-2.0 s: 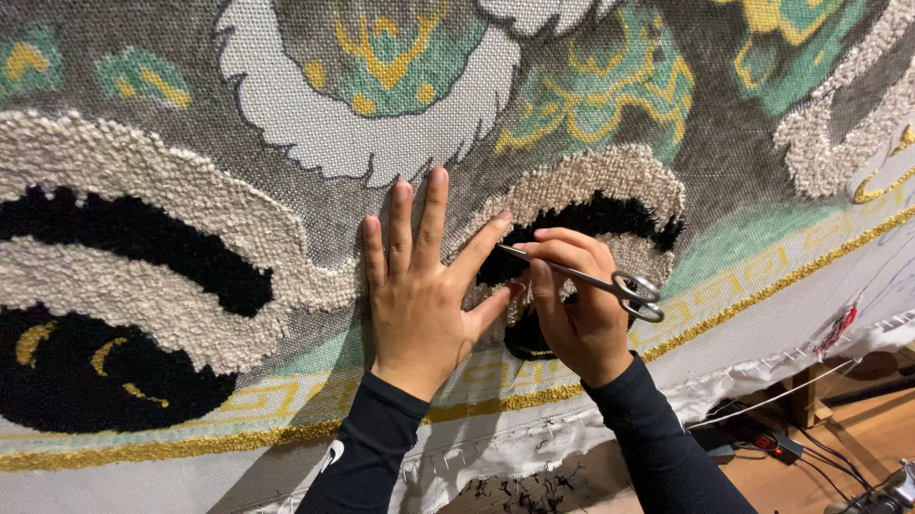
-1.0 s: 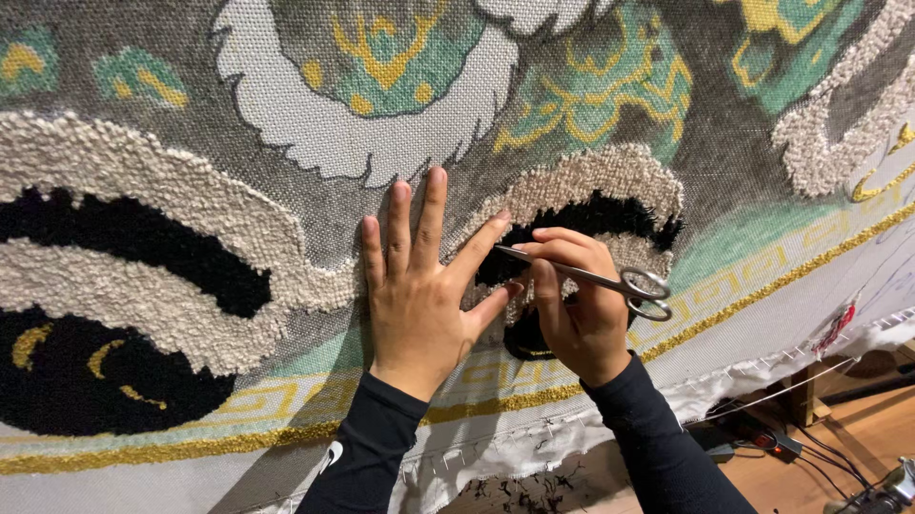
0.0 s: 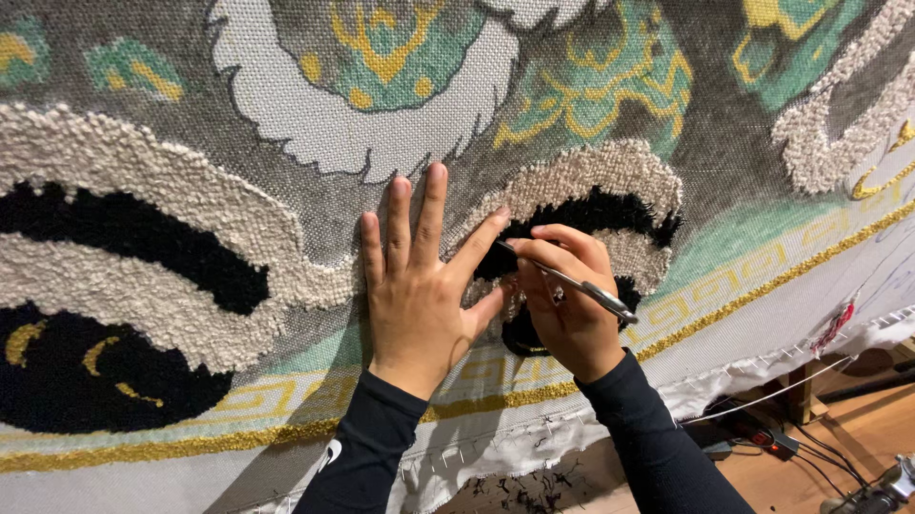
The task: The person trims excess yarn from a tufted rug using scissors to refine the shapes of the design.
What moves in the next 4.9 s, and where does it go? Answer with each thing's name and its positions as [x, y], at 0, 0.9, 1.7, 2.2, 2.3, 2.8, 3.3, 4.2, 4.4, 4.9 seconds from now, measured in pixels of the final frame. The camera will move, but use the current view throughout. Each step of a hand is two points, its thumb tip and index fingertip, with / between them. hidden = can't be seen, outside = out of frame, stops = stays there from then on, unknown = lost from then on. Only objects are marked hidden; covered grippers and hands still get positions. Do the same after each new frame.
small metal scissors: [572, 283] [594, 277] [574, 280] [578, 277] [587, 278] [588, 281] [565, 282] [578, 282] [568, 282] [578, 284]

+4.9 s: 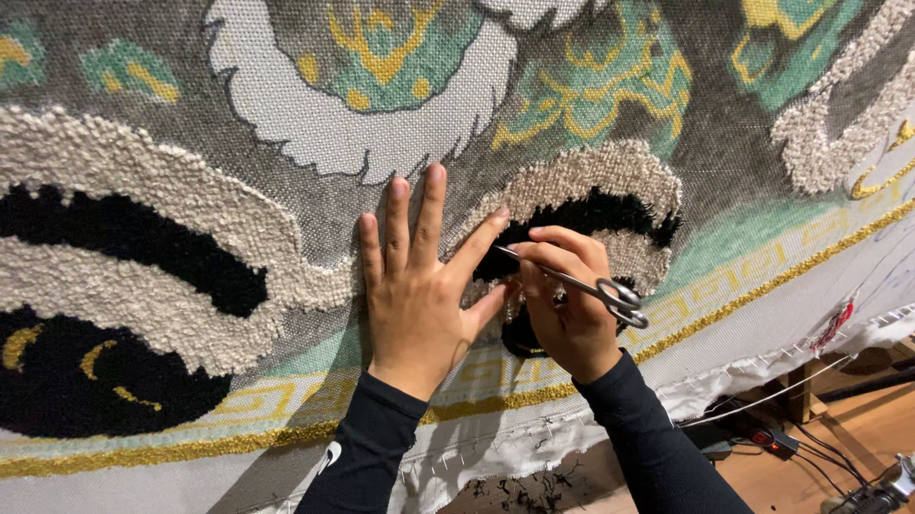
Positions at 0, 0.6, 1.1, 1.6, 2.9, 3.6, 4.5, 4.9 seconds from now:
right hand: [527, 263]/[525, 248] [538, 266]/[534, 258] [537, 269]/[534, 258] [530, 269]/[528, 259] [528, 268]/[526, 257] [525, 270]/[520, 256] [523, 276]/[519, 268] [520, 279]/[517, 271]

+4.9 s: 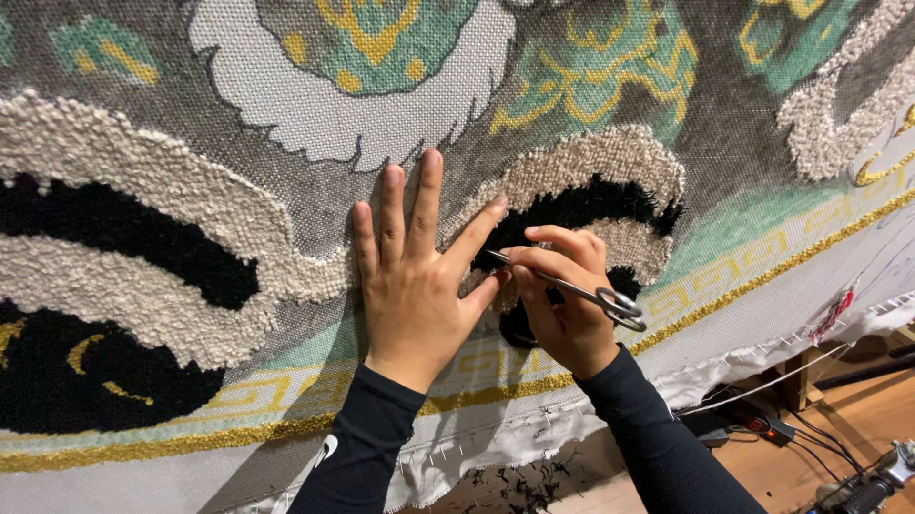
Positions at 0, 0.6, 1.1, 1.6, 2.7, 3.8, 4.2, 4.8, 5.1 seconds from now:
small metal scissors: [572, 288] [596, 287] [597, 290] [588, 297] [564, 303] [558, 302] [586, 296] [580, 305] [564, 306]
left hand: [503, 275]/[501, 203] [506, 279]/[503, 204] [509, 280]/[503, 204] [504, 283]/[504, 203] [496, 283]/[503, 226] [494, 281]/[495, 224] stops
right hand: [519, 268]/[516, 260] [544, 267]/[538, 258] [543, 271]/[542, 262] [533, 278]/[530, 267] [511, 277]/[513, 270] [501, 277]/[506, 268] [534, 284]/[531, 269] [534, 291]/[534, 274] [521, 291]/[520, 275]

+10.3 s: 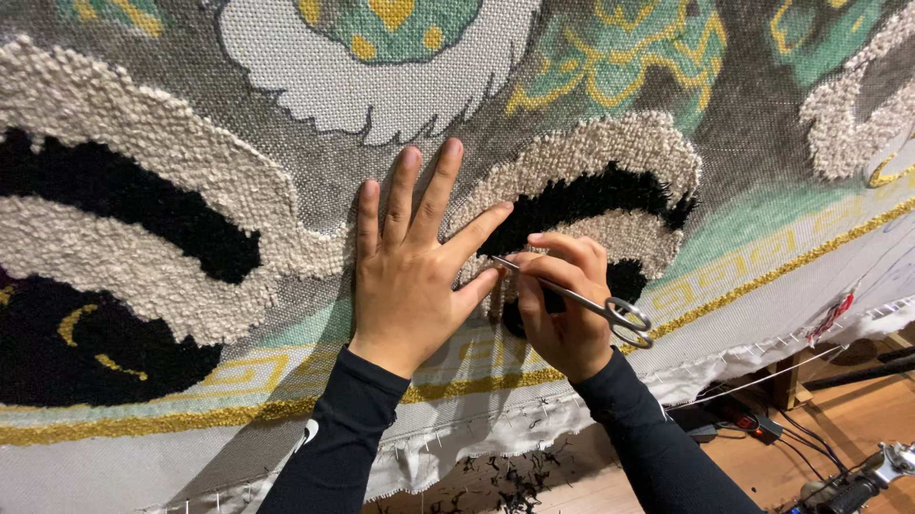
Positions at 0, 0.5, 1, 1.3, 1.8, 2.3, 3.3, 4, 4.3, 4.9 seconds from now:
right hand: [524, 272]/[528, 265] [527, 275]/[529, 267] [522, 274]/[523, 264] [530, 272]/[533, 264] [513, 266]/[512, 258] [513, 264]/[513, 255] [521, 266]/[520, 257] [512, 263]/[513, 250] [510, 263]/[511, 253] [523, 265]/[528, 256]

